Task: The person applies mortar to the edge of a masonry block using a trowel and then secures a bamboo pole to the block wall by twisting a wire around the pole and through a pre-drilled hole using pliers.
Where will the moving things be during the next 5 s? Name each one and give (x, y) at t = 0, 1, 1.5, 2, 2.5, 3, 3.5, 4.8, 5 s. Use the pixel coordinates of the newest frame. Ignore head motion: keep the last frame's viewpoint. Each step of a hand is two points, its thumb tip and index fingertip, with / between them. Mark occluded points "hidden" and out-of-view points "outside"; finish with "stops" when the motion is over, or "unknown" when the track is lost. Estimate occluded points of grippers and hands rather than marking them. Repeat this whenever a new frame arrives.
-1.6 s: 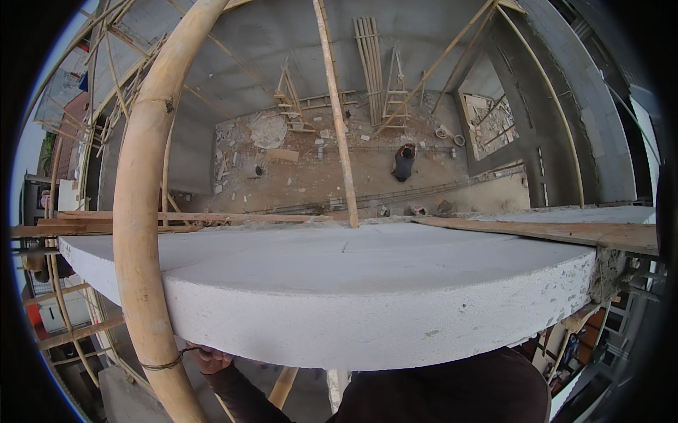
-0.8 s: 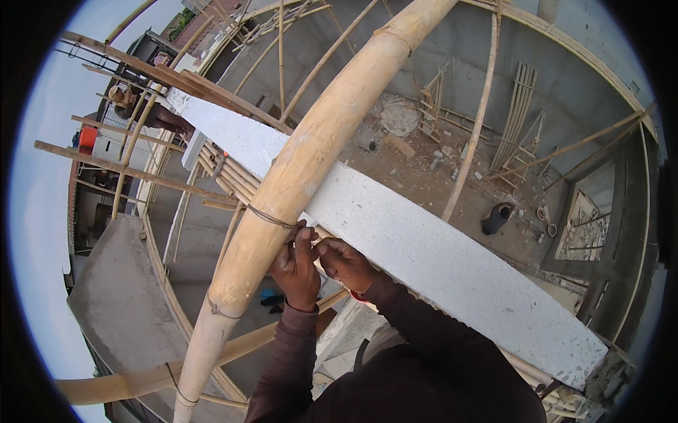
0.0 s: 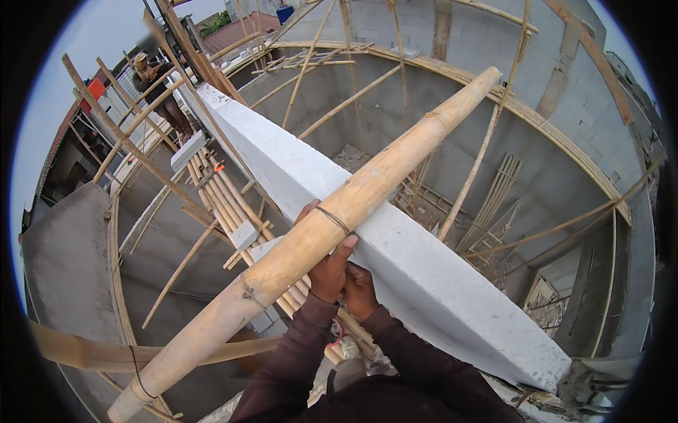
black metal pliers: hidden hidden hidden hidden hidden hidden (331, 336) (322, 333) (319, 327)
left hand: (351, 238)/(319, 212) (343, 248)/(347, 243) (349, 237)/(355, 237) (345, 238)/(351, 260) (350, 242)/(353, 259) (346, 239)/(353, 255) (310, 281)/(323, 270) (315, 341)/(313, 340) (306, 336)/(306, 335)
right hand: (341, 266)/(331, 275) (346, 264)/(337, 273) (358, 266)/(351, 277) (350, 267)/(342, 282) (415, 393)/(413, 404) (390, 374)/(395, 373) (400, 364)/(405, 364) (358, 332)/(360, 326) (351, 336)/(353, 329)

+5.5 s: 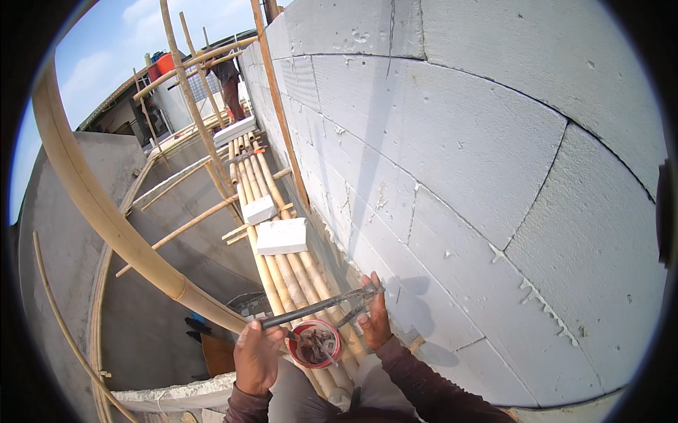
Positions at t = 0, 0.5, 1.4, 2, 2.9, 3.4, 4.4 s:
black metal pliers: (331, 304) (373, 282) (427, 317) (426, 98) (414, 60) (411, 60) (385, 59)
left hand: (249, 323)/(264, 322) (334, 322)/(340, 325) (385, 18)/(371, 32) (392, 39)/(400, 63) (383, 35)/(389, 58) (383, 35)/(389, 56) (418, 20)/(410, 39)
right hand: (361, 319)/(377, 275) (363, 294)/(352, 279) (407, 351)/(438, 329) (415, 86)/(422, 102) (408, 59)/(427, 57) (406, 61)/(424, 54) (338, 99)/(383, 89)

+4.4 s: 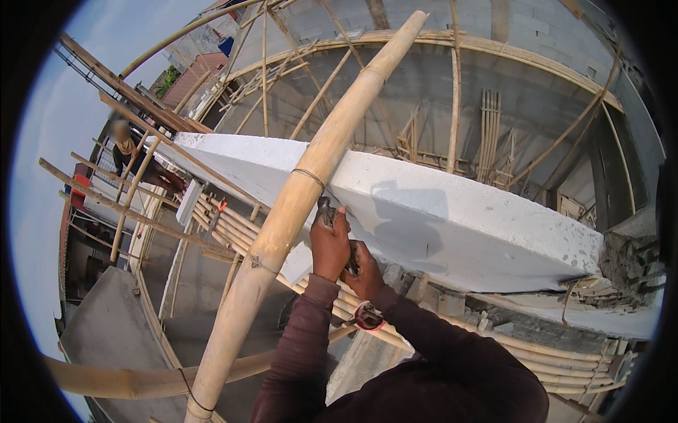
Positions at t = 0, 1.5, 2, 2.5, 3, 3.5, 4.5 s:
left hand: (342, 208)/(344, 222) (348, 215)/(347, 228) (338, 208)/(343, 223) (346, 213)/(350, 211) (350, 227)/(343, 214) (358, 228)/(348, 222) (352, 216)/(354, 224)
right hand: (334, 270)/(342, 243) (345, 261)/(345, 269) (346, 262)/(345, 241) (351, 259)/(362, 232) (358, 268)/(368, 242) (358, 271)/(360, 248) (362, 264)/(355, 256)

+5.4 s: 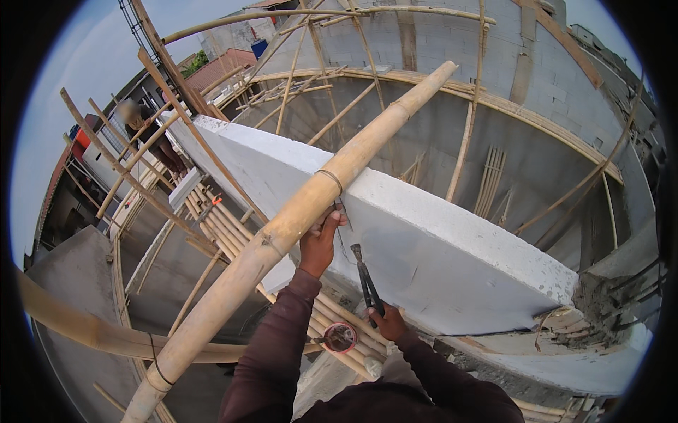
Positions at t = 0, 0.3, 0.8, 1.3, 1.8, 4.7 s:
black metal pliers: (367, 281) (381, 327) (373, 272) (363, 165) (364, 170) hidden
dark tie wire: (340, 201) (342, 199) (348, 194) (360, 186) (357, 186) hidden
left hand: (334, 213)/(340, 207) (340, 209)/(346, 212) (342, 208)/(350, 211) (350, 204)/(358, 208) (348, 207)/(358, 210) unknown
right hand: (369, 312)/(368, 308) (389, 353)/(390, 352) (402, 313)/(398, 294) (403, 181)/(407, 172) (405, 188)/(412, 183) (350, 319)/(347, 312)

